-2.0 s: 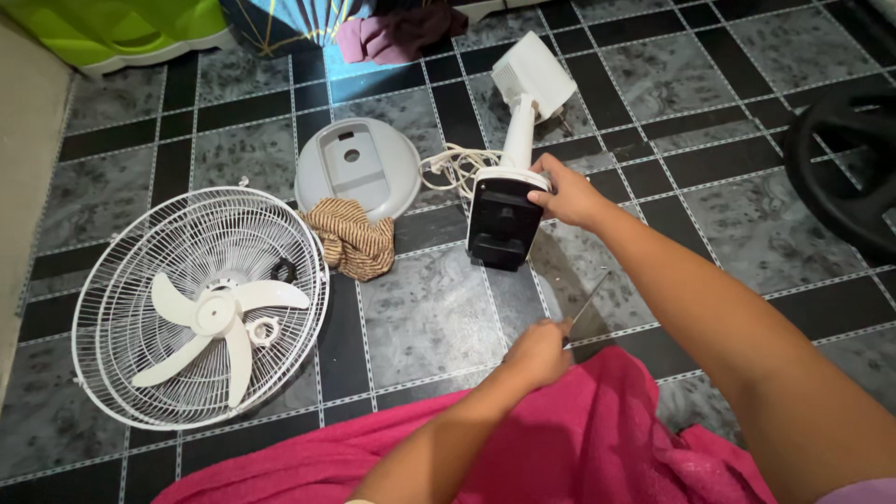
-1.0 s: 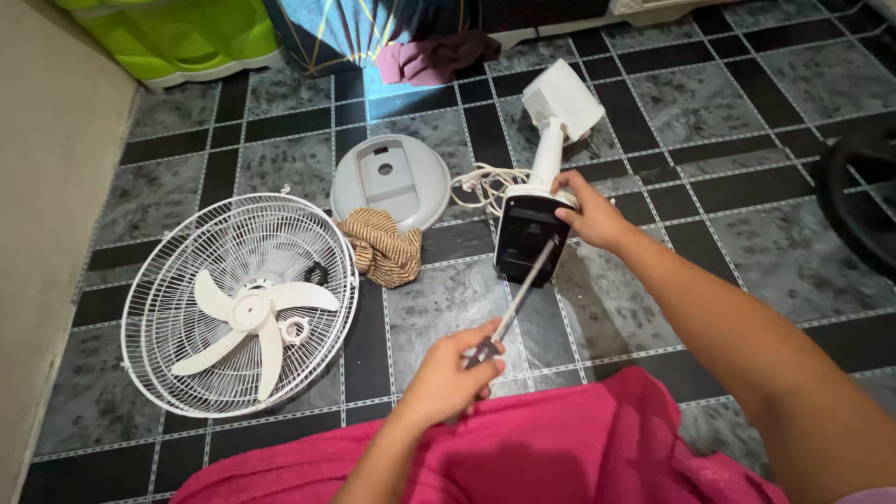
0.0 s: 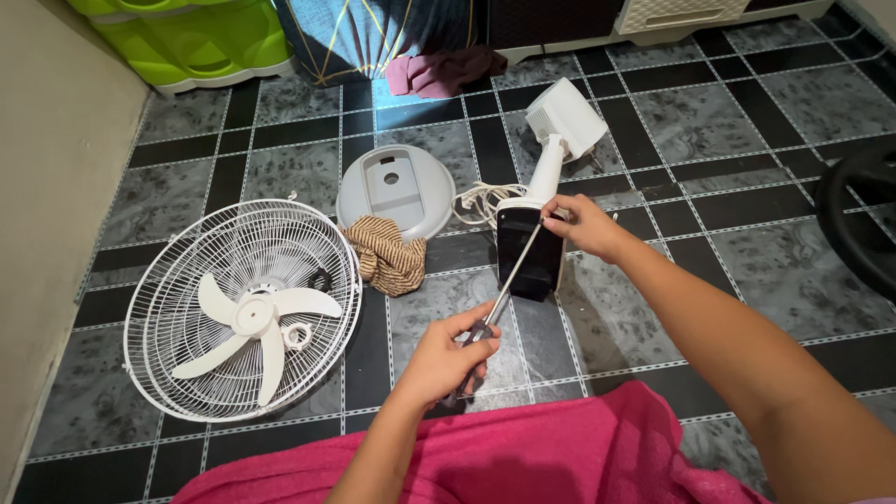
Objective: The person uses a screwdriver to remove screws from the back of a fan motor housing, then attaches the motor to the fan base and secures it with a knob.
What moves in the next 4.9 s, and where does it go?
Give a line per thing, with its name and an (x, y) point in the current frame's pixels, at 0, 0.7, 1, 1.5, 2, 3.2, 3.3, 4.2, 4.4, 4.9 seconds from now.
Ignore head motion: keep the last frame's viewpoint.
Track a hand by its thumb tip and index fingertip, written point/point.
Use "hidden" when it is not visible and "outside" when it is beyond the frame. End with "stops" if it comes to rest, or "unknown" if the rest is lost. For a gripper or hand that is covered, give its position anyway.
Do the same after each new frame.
long screwdriver with dark handle: (497, 304) (489, 294) (494, 286) (506, 272) (506, 279) (478, 285) (474, 290) (466, 308) stops
left hand: (496, 347)/(494, 305) (473, 337)/(482, 296) (465, 330)/(483, 288) (481, 315)/(490, 284) (485, 323)/(495, 293) (443, 335)/(468, 294) (441, 343)/(463, 300) (451, 362)/(460, 317) stops
right hand: (546, 225)/(545, 220) (550, 234)/(550, 226) (549, 234)/(549, 227) (548, 235)/(549, 225) (548, 237)/(550, 227) (554, 252)/(542, 228) stops

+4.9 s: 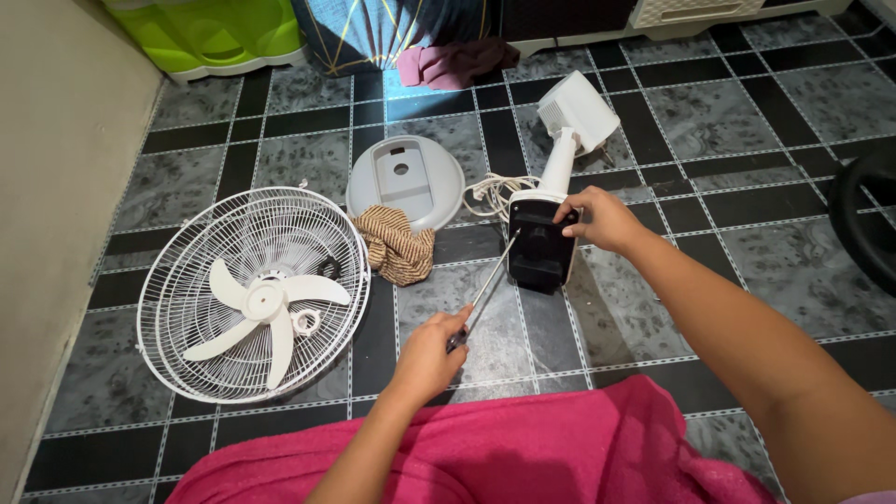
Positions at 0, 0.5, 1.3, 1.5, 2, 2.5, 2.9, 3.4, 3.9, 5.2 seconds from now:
long screwdriver with dark handle: (479, 295) (481, 298) (487, 314) (488, 313) (492, 314) (496, 304) (495, 323) (494, 318) (490, 321) (484, 318)
left hand: (464, 351)/(472, 304) (468, 350)/(475, 304) (489, 353)/(485, 312) (492, 350)/(486, 310) (494, 346)/(483, 322) (493, 315)/(486, 313) (507, 341)/(504, 342) (498, 323)/(508, 330) (494, 306)/(500, 313) (500, 273)/(512, 288)
right hand: (566, 239)/(559, 220) (565, 238)/(558, 220) (566, 238)/(560, 220) (565, 237)/(559, 219) (565, 237)/(559, 198) (567, 238)/(541, 187) stops

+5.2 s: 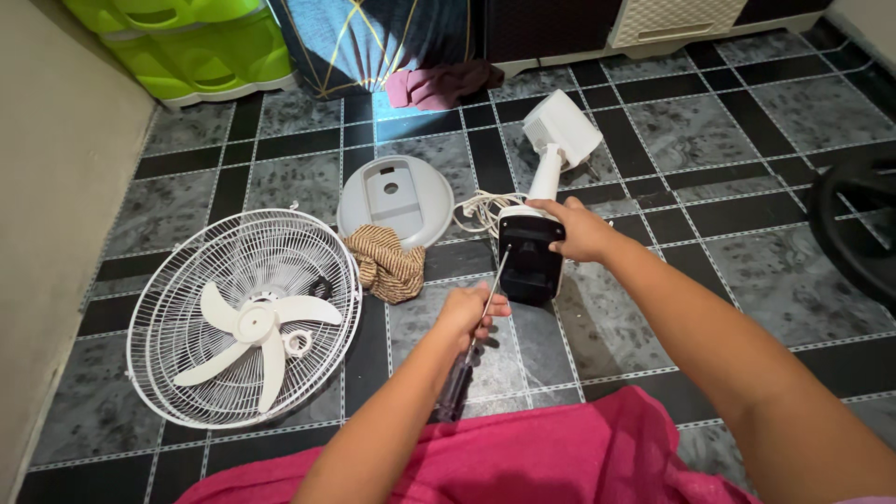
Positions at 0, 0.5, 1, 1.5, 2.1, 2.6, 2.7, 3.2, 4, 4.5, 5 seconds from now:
long screwdriver with dark handle: (476, 333) (474, 337) (469, 332) (467, 342) (502, 263) (494, 340) (480, 337) (505, 250) hidden hidden hidden
left hand: (490, 288)/(502, 302) (510, 295)/(492, 300) (497, 275)/(501, 285) (507, 287)/(490, 281) (501, 269)/(503, 275) (519, 265)/(507, 274) (509, 256)/(511, 265) (507, 262)/(498, 268) (512, 252)/(509, 258) (507, 245)/(501, 248) (510, 251)/(508, 261)
right hand: (552, 251)/(527, 203) (554, 252)/(529, 204) (553, 251)/(527, 203) (554, 252)/(528, 204) (551, 235)/(534, 207) stops

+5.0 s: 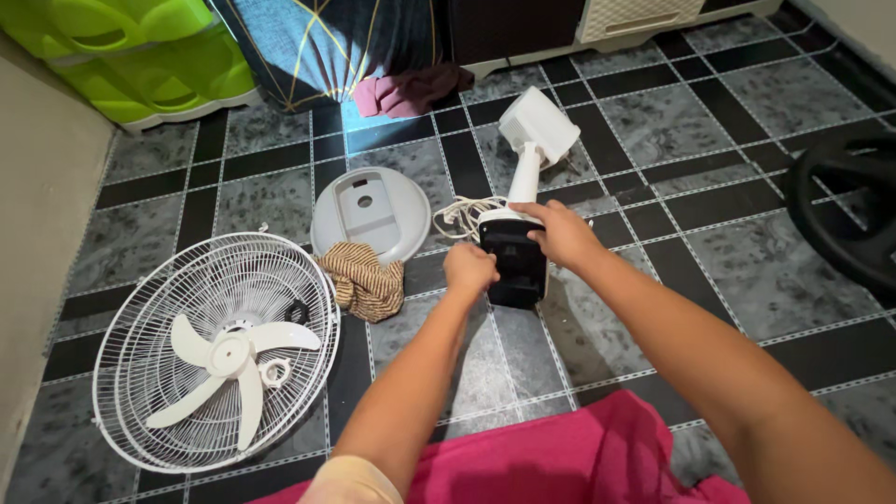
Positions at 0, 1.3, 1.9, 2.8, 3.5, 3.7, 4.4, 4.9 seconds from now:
long screwdriver with dark handle: hidden hidden (450, 348) (471, 330) (550, 314) (585, 338) (580, 339) (579, 348)
white fan motor unit with black bottom plate: (524, 189) (524, 190) (523, 190) (506, 209) (497, 207) stops
left hand: (492, 261)/(491, 271) (486, 255)/(485, 257) (478, 252)/(475, 252) (447, 248)/(444, 246) (536, 231)/(534, 228) (582, 259)/(582, 251) (582, 350)/(583, 337) (582, 357)/(585, 347)
right hand: (532, 238)/(512, 207) (532, 238)/(512, 208) (527, 236)/(509, 206) (498, 250)/(471, 228) (557, 331)/(551, 318) (584, 338)/(586, 341) (641, 302)/(640, 281) (644, 335)/(636, 332)

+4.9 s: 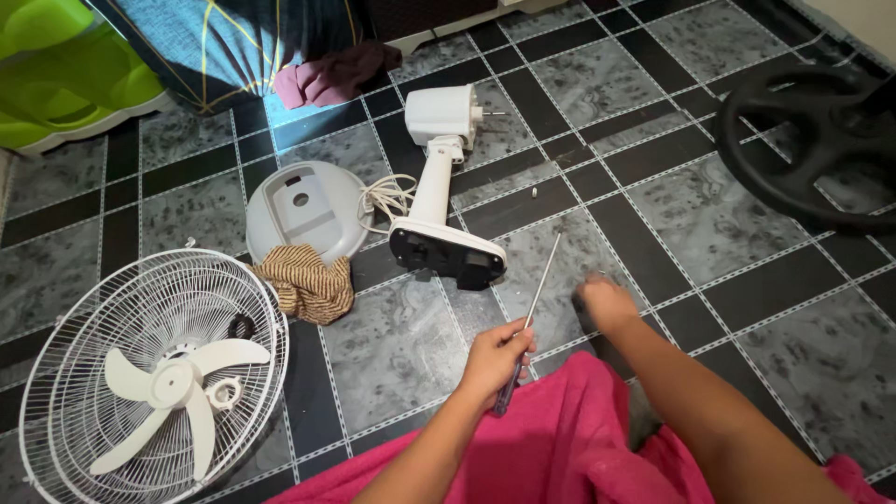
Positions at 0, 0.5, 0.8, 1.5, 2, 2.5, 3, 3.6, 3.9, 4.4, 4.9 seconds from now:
long screwdriver with dark handle: (528, 323) (517, 328) (519, 325) (525, 327) (523, 330) (518, 342) (473, 362) (403, 380) (402, 385) (422, 374) (430, 363)
small metal screw: hidden hidden hidden (584, 217) (584, 219) (567, 226) (527, 234) (438, 264) (433, 279) (453, 271) (458, 267)
left hand: (531, 333)/(534, 321) (518, 338)/(522, 326) (515, 337)/(523, 325) (520, 345)/(524, 330) (518, 346)/(522, 332) (504, 345)/(528, 342) (466, 379)/(479, 351) (398, 393)/(408, 370) (402, 395)/(409, 375) (420, 383)/(425, 364) (428, 374)/(432, 357)
right hand: (593, 300)/(585, 298) (585, 301)/(586, 298) (588, 252)/(583, 248) (593, 218)/(581, 214) (594, 220)/(583, 215) (576, 226)/(565, 222) (536, 228)/(521, 232) (443, 266)/(436, 267) (438, 281)/(433, 281) (456, 271)/(451, 272) (460, 265)/(454, 268)

